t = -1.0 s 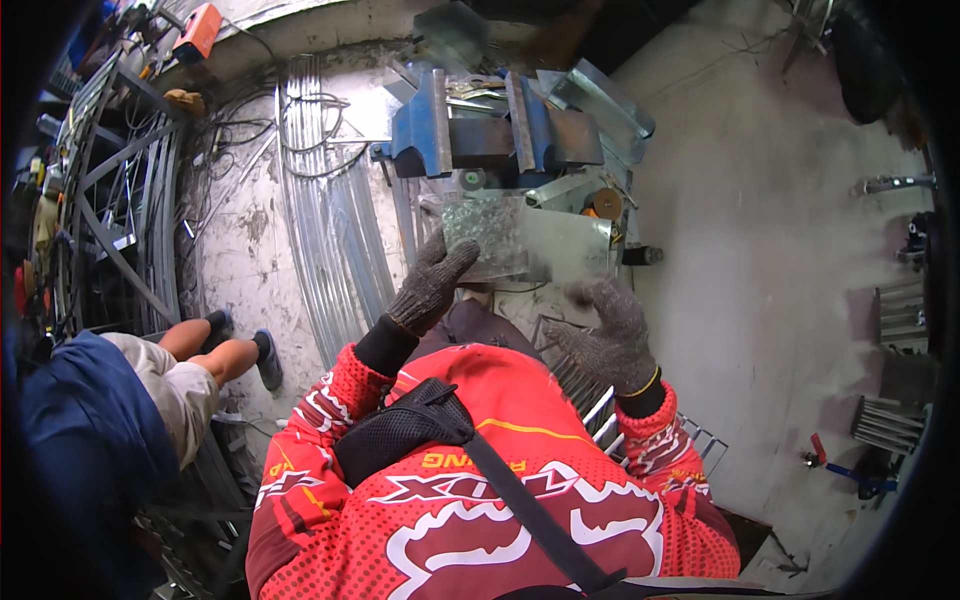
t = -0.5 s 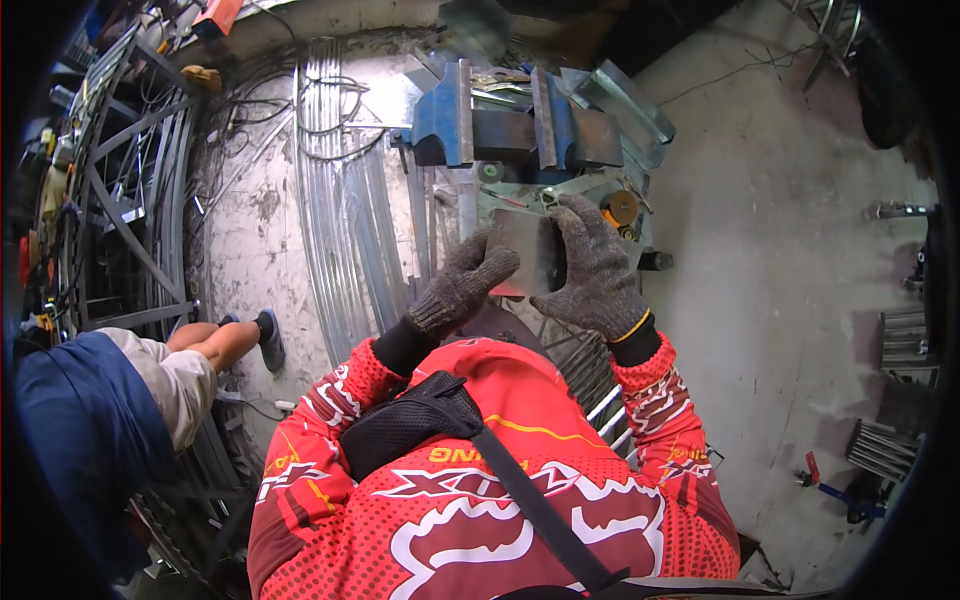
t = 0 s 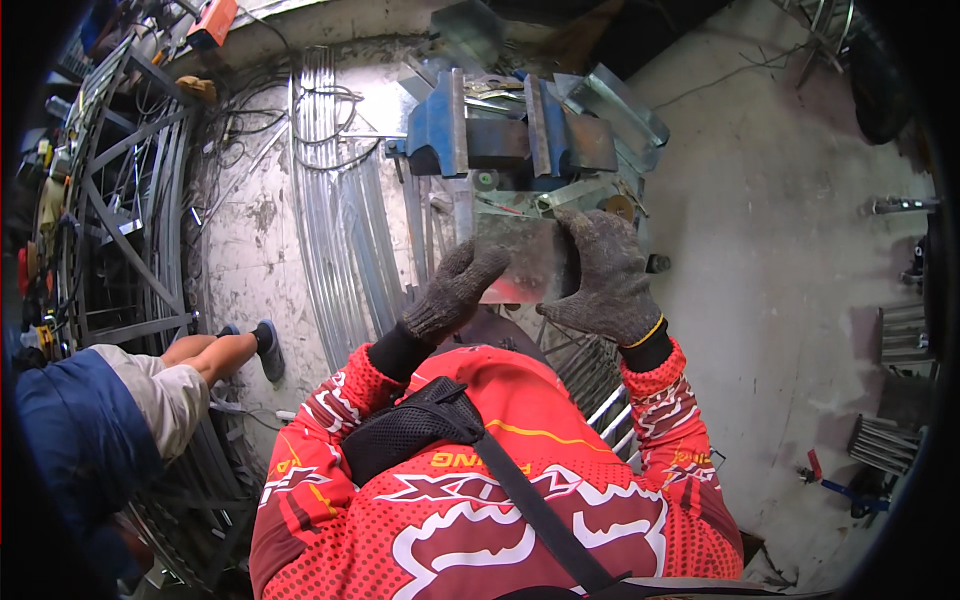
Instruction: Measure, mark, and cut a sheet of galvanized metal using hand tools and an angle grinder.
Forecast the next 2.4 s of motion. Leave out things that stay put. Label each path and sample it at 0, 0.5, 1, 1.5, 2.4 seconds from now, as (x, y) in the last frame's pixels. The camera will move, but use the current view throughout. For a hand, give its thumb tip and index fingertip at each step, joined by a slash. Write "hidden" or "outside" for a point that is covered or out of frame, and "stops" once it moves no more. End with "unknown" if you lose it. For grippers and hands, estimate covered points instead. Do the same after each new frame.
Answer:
galvanized metal sheet: (523, 258) (522, 252) (541, 266) (550, 264) (499, 271)
left hand: (498, 259)/(503, 241) (497, 263)/(496, 225) (508, 282)/(527, 251) (517, 315)/(495, 189) (433, 226)/(450, 158)
right hand: (550, 297)/(564, 213) (551, 299)/(564, 213) (553, 315)/(575, 230) (547, 323)/(574, 234) (523, 307)/(544, 219)

